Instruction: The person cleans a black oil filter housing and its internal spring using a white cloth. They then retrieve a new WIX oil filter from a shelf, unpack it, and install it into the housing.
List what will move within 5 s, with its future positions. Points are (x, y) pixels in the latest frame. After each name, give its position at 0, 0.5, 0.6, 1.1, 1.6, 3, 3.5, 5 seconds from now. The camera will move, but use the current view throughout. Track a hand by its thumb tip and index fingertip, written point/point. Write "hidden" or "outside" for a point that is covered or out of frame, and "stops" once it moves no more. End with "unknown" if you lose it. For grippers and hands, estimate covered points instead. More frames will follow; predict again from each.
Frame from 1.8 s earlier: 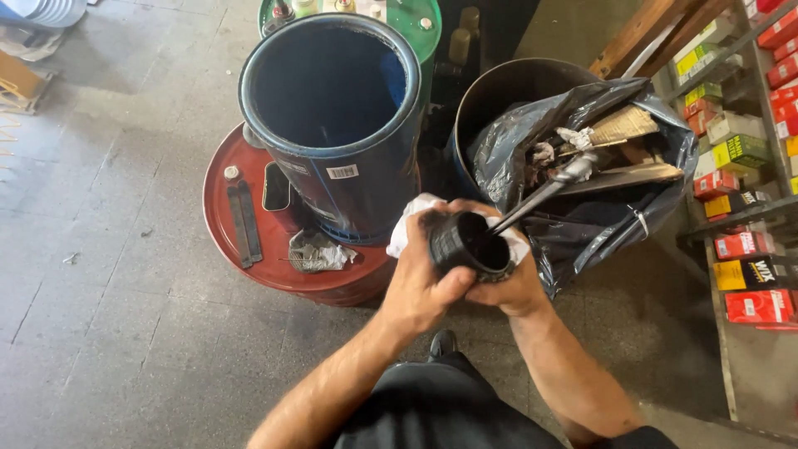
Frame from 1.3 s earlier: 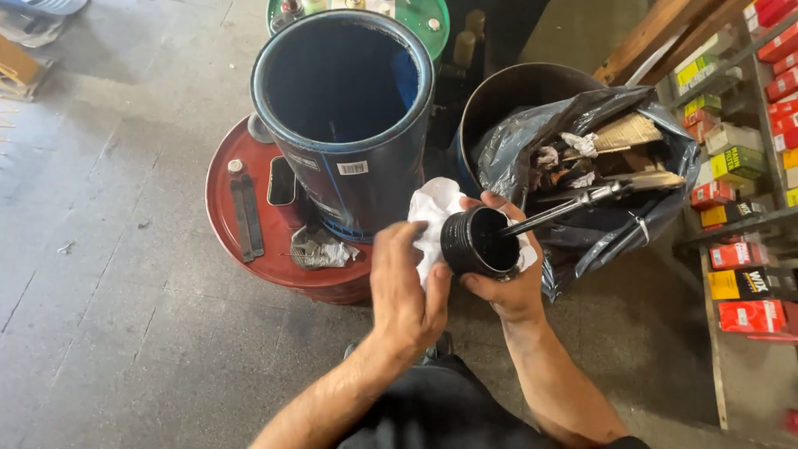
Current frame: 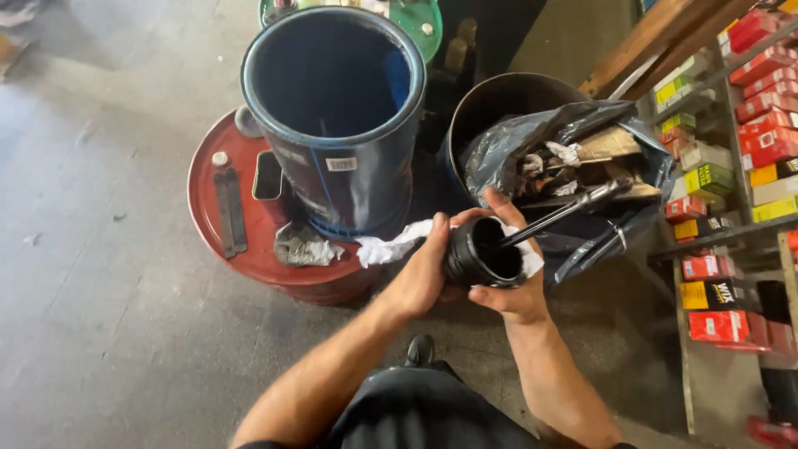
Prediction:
black oil filter housing cap with stem: (486, 252) (483, 251) (488, 255) (488, 240) (470, 244) (446, 262) (439, 269) (385, 276)
white cleaning cloth: (401, 243) (426, 197) (421, 200) (424, 215) (404, 222) (475, 229) (476, 248) (391, 264)
left hand: (443, 220)/(469, 233) (445, 216)/(466, 209) (446, 220)/(462, 210) (463, 250)/(472, 228) (434, 196)/(472, 208) (411, 248)/(431, 252) (438, 290)/(410, 268) (388, 287)/(381, 258)
right hand: (467, 300)/(487, 190) (467, 296)/(489, 201) (465, 299)/(486, 204) (462, 289)/(497, 190) (448, 286)/(469, 194) (557, 215)/(505, 190) (566, 192)/(524, 197) (429, 250)/(403, 230)

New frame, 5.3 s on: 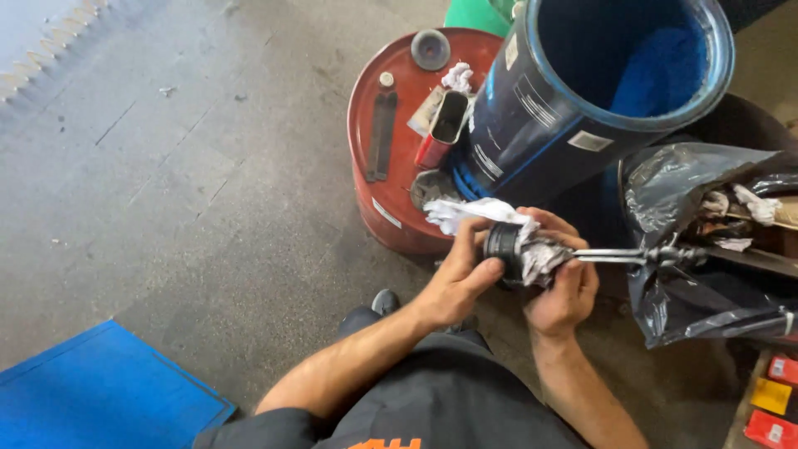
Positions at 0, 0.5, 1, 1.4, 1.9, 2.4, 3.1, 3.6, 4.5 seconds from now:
black oil filter housing cap with stem: (509, 249) (338, 171) outside outside outside outside hidden hidden outside
white cleaning cloth: (524, 243) (342, 203) (123, 84) outside outside outside outside hidden outside
left hand: (496, 258)/(498, 226) (329, 199)/(327, 169) (79, 91)/(67, 75) outside outside outside unknown
right hand: (588, 258)/(543, 238) (370, 152)/(349, 167) (39, 74)/(20, 61) outside outside outside outside unknown

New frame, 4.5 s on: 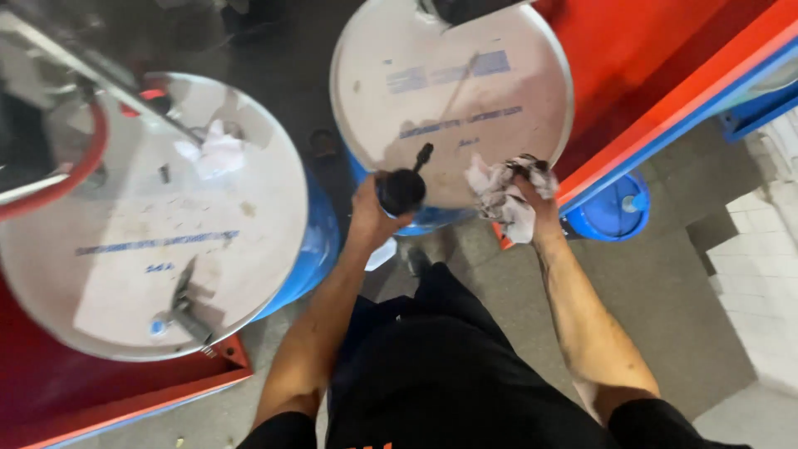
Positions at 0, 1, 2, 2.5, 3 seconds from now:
black oil filter housing cap with stem: (401, 191) (414, 139) hidden hidden hidden
white cleaning cloth: (509, 193) (442, 204) outside outside outside
left hand: (409, 220)/(386, 179) (427, 247)/(406, 201) outside outside outside
right hand: (502, 199)/(503, 188) (459, 177)/(445, 157) outside outside outside

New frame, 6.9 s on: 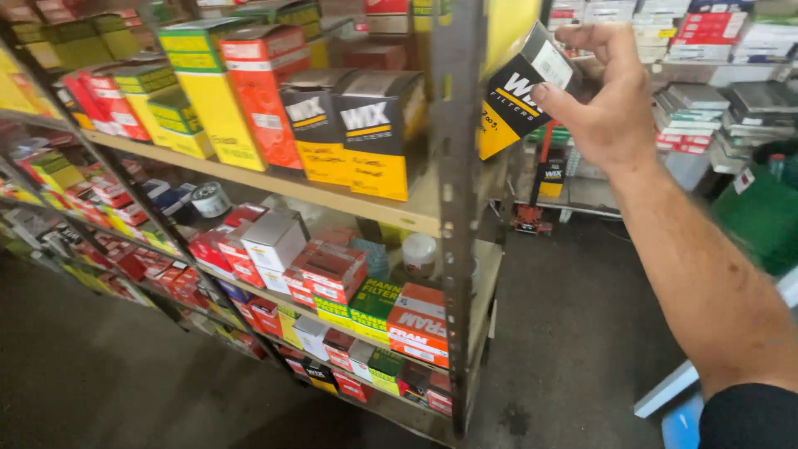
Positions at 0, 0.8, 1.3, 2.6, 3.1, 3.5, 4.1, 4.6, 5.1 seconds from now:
black and yellow WIX filter box: (526, 94) outside hidden hidden hidden hidden hidden hidden hidden
right hand: (536, 94)/(568, 47) outside unknown

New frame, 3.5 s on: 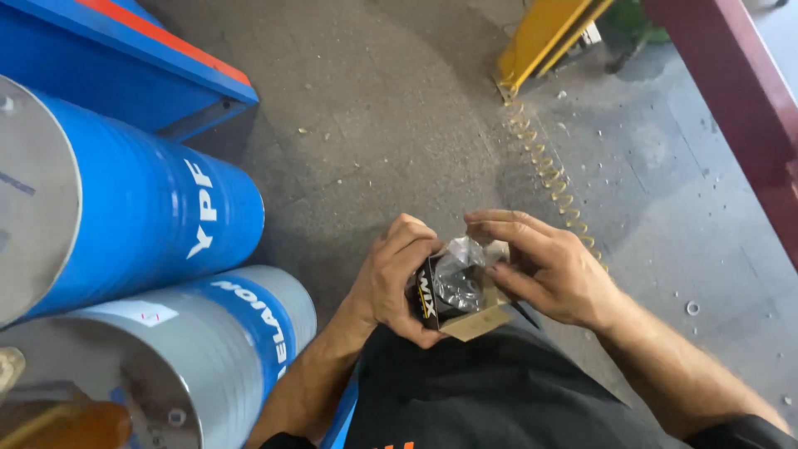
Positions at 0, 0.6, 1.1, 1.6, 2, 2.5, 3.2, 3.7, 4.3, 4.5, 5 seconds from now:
black and yellow WIX filter box: (451, 289) outside outside outside outside outside outside stops
small clear plastic bag: (459, 271) outside outside outside outside outside outside outside outside outside outside
left hand: (456, 350)/(446, 257) outside outside outside outside outside outside outside outside outside outside
right hand: (478, 278)/(470, 234) outside outside outside outside outside outside outside outside outside outside

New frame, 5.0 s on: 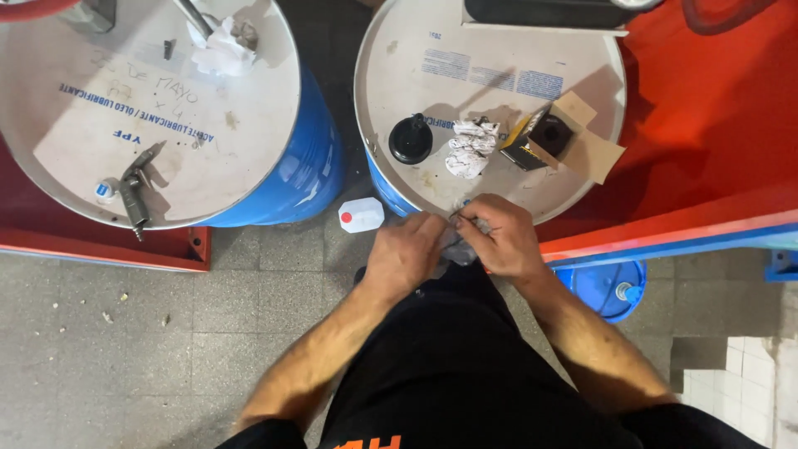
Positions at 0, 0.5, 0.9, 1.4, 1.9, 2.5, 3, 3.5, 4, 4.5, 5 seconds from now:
black oil filter housing cap with stem: (410, 140) (410, 140) (410, 140) (410, 140) (410, 140) (410, 140) (410, 140) (424, 142) (413, 196) (414, 206) (361, 235)
small clear plastic bag: (456, 244) (477, 230) (485, 219) (484, 190) (502, 186) (520, 189) (501, 186) (472, 193) (472, 193) (472, 193) hidden
black rubber O-ring: hidden hidden hidden hidden (499, 203) (507, 205) (538, 200) (505, 198) (467, 196) (422, 193) hidden
left hand: (442, 236)/(443, 233) (457, 223)/(451, 230) (464, 212)/(455, 224) (445, 184)/(443, 191) (445, 182)/(447, 189) (478, 198)/(477, 214) (467, 199)/(443, 175) (432, 168)/(399, 128) (430, 222)/(402, 180) (416, 239)/(398, 205) (363, 259)/(344, 221)
right hand: (457, 220)/(461, 224) (468, 203)/(470, 214) (470, 191)/(474, 201) (503, 176)/(508, 179) (518, 195)/(512, 181) (515, 198)/(515, 201) (547, 202)/(546, 198) (522, 117)/(526, 113) (451, 180)/(457, 181) (415, 227)/(415, 226) (446, 195)/(440, 180)

